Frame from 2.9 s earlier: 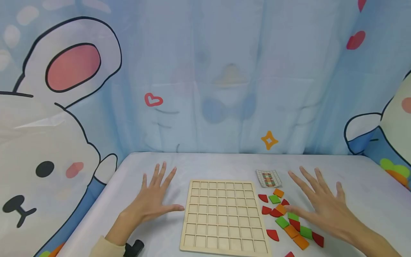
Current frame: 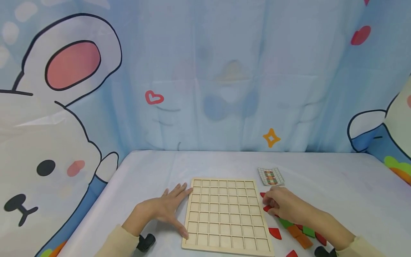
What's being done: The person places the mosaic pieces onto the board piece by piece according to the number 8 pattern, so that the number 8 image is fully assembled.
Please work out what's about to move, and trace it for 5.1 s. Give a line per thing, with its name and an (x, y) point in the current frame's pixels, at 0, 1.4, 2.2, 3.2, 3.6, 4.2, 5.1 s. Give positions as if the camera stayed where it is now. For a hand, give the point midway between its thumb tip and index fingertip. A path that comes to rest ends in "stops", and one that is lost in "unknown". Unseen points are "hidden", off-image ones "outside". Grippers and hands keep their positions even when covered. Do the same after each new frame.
red quarter-circle tile: (267, 208) (251, 189) (219, 185) (215, 190) stops
right hand: (275, 207) (257, 192) (228, 184) (224, 186) (223, 186) (223, 187) (227, 190)

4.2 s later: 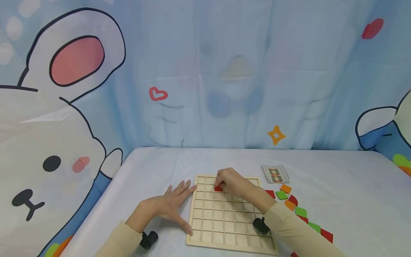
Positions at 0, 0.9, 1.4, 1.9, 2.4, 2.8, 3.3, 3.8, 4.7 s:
right hand: (227, 184) (231, 187) (261, 214) (298, 224) (302, 229) (300, 225) stops

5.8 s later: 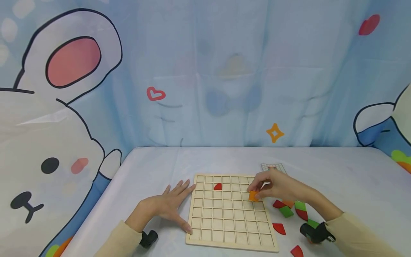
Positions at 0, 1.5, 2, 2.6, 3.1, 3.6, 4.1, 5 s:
orange square tile: (254, 196) (226, 186) stops
right hand: (262, 192) (235, 183) (235, 183) (234, 183) (235, 183) (239, 183) (265, 203) (285, 226)

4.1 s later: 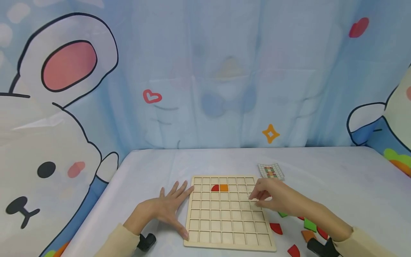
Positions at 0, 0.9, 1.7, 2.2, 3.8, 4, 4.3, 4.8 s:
red quarter-circle tile: (275, 228) (275, 227) (276, 226) (275, 227) (255, 210) (254, 209) (251, 207) (243, 188)
right hand: (262, 203) (282, 225) (283, 224) (282, 226) (259, 212) (259, 211) (257, 208) (251, 186)

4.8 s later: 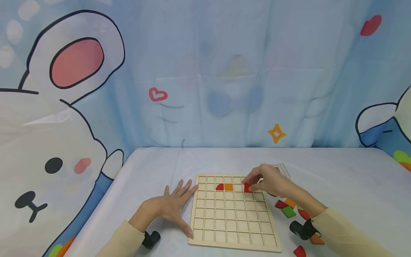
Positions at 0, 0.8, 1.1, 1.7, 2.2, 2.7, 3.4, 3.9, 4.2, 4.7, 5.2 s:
red quarter-circle tile: (248, 188) (238, 187) stops
right hand: (256, 186) (245, 183) (245, 184) (245, 183) (245, 184) (246, 184) (248, 188) (274, 198) (290, 202) (295, 209) (293, 213)

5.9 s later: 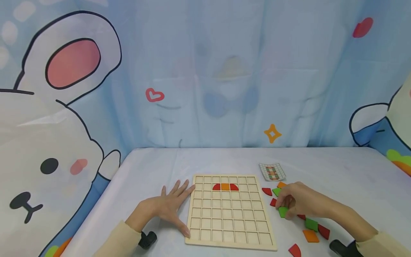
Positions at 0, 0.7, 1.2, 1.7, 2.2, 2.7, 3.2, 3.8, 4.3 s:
green square tile: (283, 212) (267, 202) (230, 191) (218, 192) stops
right hand: (290, 211) (273, 201) (240, 189) (226, 188) stops

